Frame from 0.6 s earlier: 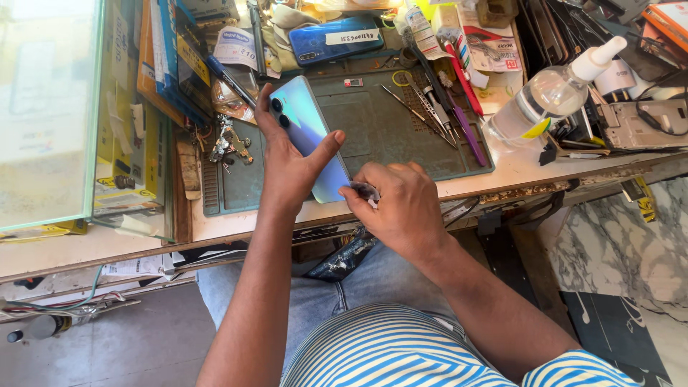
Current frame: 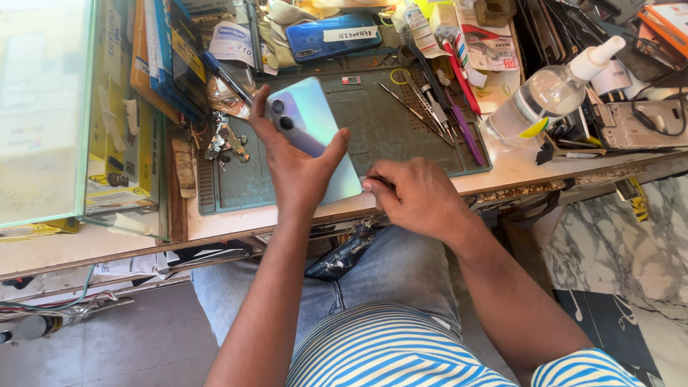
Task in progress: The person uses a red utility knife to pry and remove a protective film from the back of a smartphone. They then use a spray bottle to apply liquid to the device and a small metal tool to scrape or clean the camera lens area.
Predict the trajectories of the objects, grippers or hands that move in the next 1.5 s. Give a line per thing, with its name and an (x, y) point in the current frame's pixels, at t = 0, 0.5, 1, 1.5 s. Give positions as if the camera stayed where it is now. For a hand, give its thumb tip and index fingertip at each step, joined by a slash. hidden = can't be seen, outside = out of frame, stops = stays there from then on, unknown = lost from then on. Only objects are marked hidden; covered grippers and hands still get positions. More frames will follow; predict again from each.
iridescent light blue smartphone: (314, 140) (331, 148) (324, 146) (318, 139)
small thin metal pry tool: (365, 180) (370, 190) (365, 196) (367, 180)
left hand: (343, 134)/(264, 88) (359, 139)/(295, 89) (350, 132)/(287, 92) (339, 117)/(269, 92)
right hand: (366, 184)/(371, 184) (369, 196)/(374, 196) (364, 190)/(367, 201) (363, 183)/(362, 191)

